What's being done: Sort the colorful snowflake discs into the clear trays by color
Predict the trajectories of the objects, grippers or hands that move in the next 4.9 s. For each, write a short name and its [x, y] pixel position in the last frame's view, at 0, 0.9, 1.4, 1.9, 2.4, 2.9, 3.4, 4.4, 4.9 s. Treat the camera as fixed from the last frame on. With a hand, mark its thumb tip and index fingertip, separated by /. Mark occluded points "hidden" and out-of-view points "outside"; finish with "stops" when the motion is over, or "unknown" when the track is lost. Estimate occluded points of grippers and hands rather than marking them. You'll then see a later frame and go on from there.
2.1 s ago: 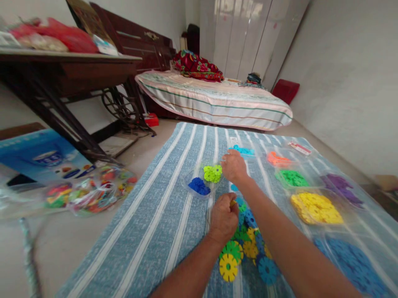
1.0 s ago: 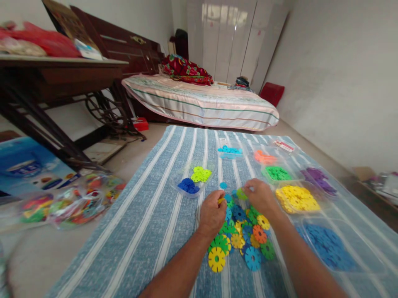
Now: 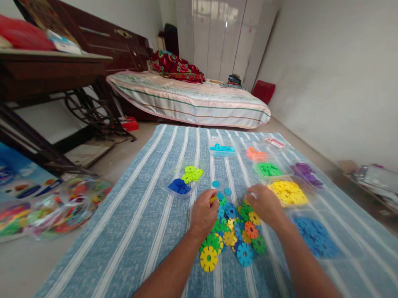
green snowflake disc: hidden [250, 205] [250, 205] [250, 205] [250, 205] [250, 205] [250, 205] [272, 170] hidden
right hand: [247, 193]/[246, 194] [259, 217]/[255, 222] [269, 203]/[265, 200] [248, 198]/[248, 205] [266, 199]/[266, 201] [255, 217]/[256, 224] [261, 207]/[259, 204] [266, 171]/[266, 170] [245, 215]/[245, 212]

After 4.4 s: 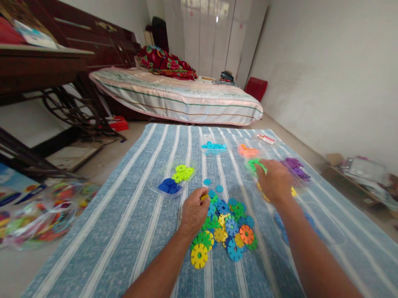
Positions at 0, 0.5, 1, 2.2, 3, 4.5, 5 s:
small yellow snowflake disc: [205, 197] [204, 197] [204, 197] hidden hidden [196, 200] [196, 200]
small light blue snowflake disc: [219, 189] [219, 189] [219, 189] [219, 189] [219, 189] [218, 177] hidden
left hand: [207, 197]/[209, 192] [207, 198]/[209, 192] [207, 198]/[209, 192] [210, 197]/[208, 196] [207, 184]/[203, 183] [218, 173]/[218, 174] [228, 197]/[229, 196]
right hand: [255, 168]/[256, 167] [236, 211]/[236, 209] [244, 195]/[241, 199] [242, 187]/[239, 190] stops

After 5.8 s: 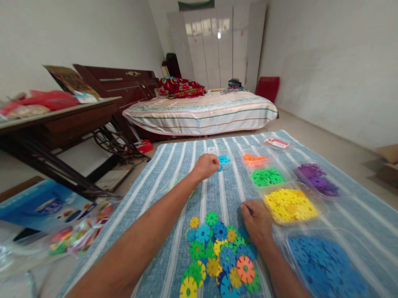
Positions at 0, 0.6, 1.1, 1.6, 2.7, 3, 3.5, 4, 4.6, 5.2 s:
small yellow snowflake disc: hidden hidden [187, 238] [187, 238] hidden hidden hidden [186, 239] [201, 223] hidden
left hand: [218, 169]/[220, 168] [196, 224]/[201, 227] [194, 225]/[196, 227] [199, 218]/[202, 222] [268, 202]/[273, 198] [245, 198]/[248, 201] [184, 242]/[190, 241] [188, 244]/[191, 239] [202, 228]/[208, 230] [242, 219]/[246, 222]
right hand: [244, 205]/[242, 210] [244, 207]/[242, 210] [244, 207]/[242, 210] [244, 206]/[243, 210] [248, 206]/[245, 200] [245, 205]/[242, 206] [245, 207]/[243, 210] stops

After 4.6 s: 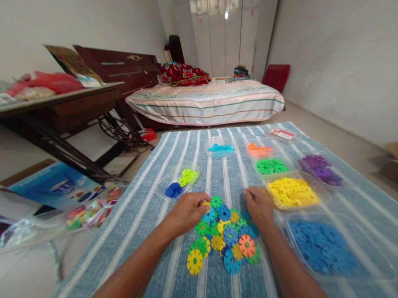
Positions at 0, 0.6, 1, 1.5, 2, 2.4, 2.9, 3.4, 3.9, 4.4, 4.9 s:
small yellow snowflake disc: [234, 217] [234, 217] [237, 215] [233, 206] hidden hidden hidden hidden hidden hidden hidden
green snowflake disc: [216, 202] [216, 202] [216, 202] [216, 202] [216, 202] [218, 202] [227, 188] hidden hidden hidden hidden
light blue snowflake disc: [210, 215] [210, 215] [210, 215] [210, 215] [210, 215] [210, 215] [210, 215] [210, 215] [209, 214] [213, 206] hidden
left hand: [206, 208]/[211, 210] [244, 202]/[247, 205] [231, 219]/[234, 218] [237, 204]/[238, 204] [222, 196]/[226, 195] [213, 207]/[214, 203] [230, 186]/[228, 184] [225, 192]/[225, 191] [206, 219]/[209, 214] [214, 205]/[210, 206] [221, 146]/[220, 149]

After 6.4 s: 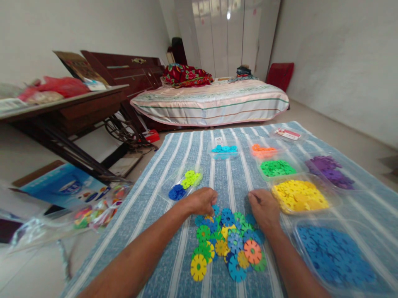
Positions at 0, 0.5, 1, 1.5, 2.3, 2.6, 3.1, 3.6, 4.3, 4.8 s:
small light blue snowflake disc: [215, 209] [218, 199] [222, 170] hidden hidden hidden hidden hidden hidden hidden
small light blue snowflake disc: [200, 220] [200, 220] [200, 220] [200, 220] [199, 220] [207, 193] hidden hidden hidden hidden
left hand: [210, 216]/[211, 209] [217, 206]/[216, 197] [224, 167]/[220, 162] unknown

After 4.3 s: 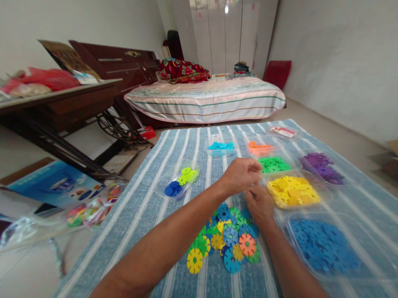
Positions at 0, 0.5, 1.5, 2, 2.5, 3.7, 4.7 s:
left hand: [259, 179]/[262, 176] [224, 221]/[224, 211] [290, 220]/[289, 213] [203, 222]/[204, 222] [204, 229]/[203, 225] [254, 221]/[254, 224] [275, 227]/[272, 222]

